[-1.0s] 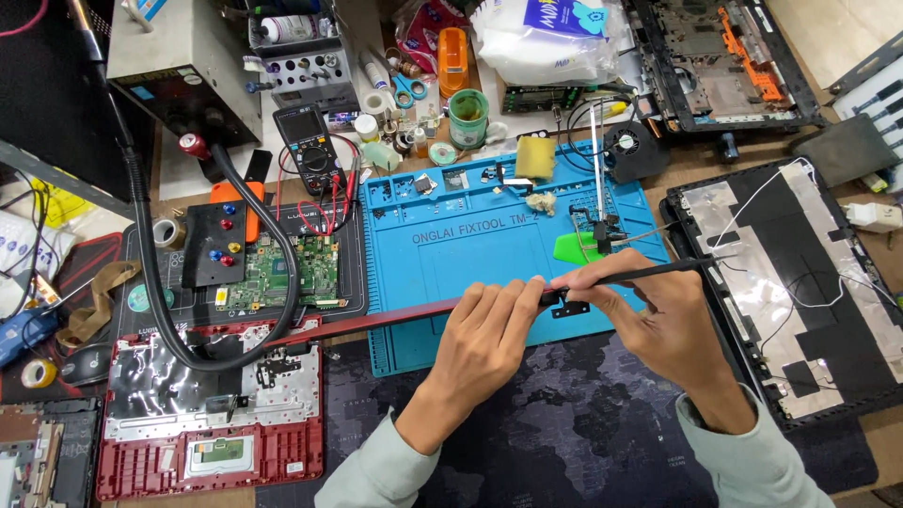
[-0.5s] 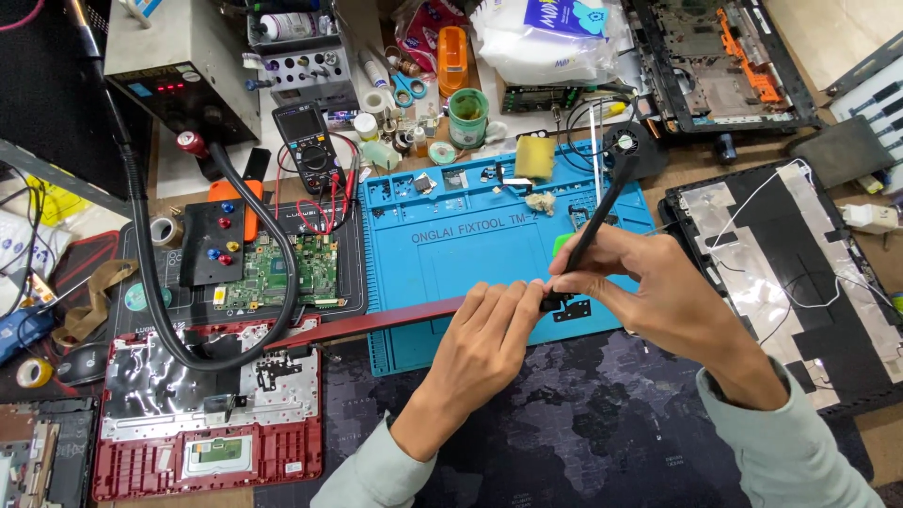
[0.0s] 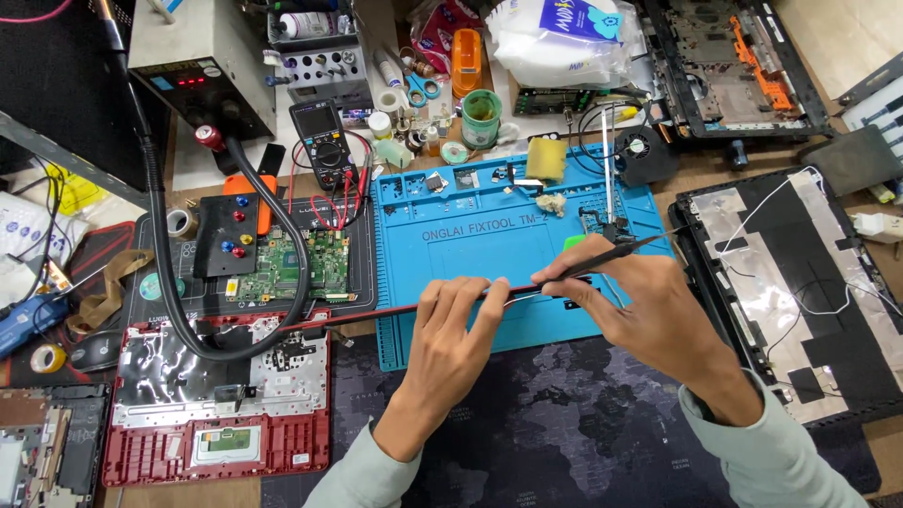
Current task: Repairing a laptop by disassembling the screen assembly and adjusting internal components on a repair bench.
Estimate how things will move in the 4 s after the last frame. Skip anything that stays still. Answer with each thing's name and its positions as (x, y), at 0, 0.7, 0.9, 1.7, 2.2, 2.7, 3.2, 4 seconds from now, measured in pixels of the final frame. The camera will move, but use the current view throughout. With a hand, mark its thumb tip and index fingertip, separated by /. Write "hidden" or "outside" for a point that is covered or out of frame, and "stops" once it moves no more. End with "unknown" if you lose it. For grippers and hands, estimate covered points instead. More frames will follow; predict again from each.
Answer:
black pry tool: (604, 258) (603, 280) (598, 311) (585, 225) (542, 266) (528, 224) (519, 222) (471, 231)
left hand: (493, 299)/(504, 284) (504, 311)/(524, 313) (500, 307)/(524, 311) (498, 302)/(520, 310) (477, 291)/(468, 279) (479, 298)/(470, 279) (446, 293)/(446, 286) (420, 295)/(405, 288)
right hand: (550, 292)/(543, 279) (552, 296)/(544, 277) (555, 300)/(539, 293) (534, 270)/(538, 260) (510, 280)/(502, 281) (486, 275)/(491, 261) (475, 278)/(482, 267) (430, 284)/(438, 273)

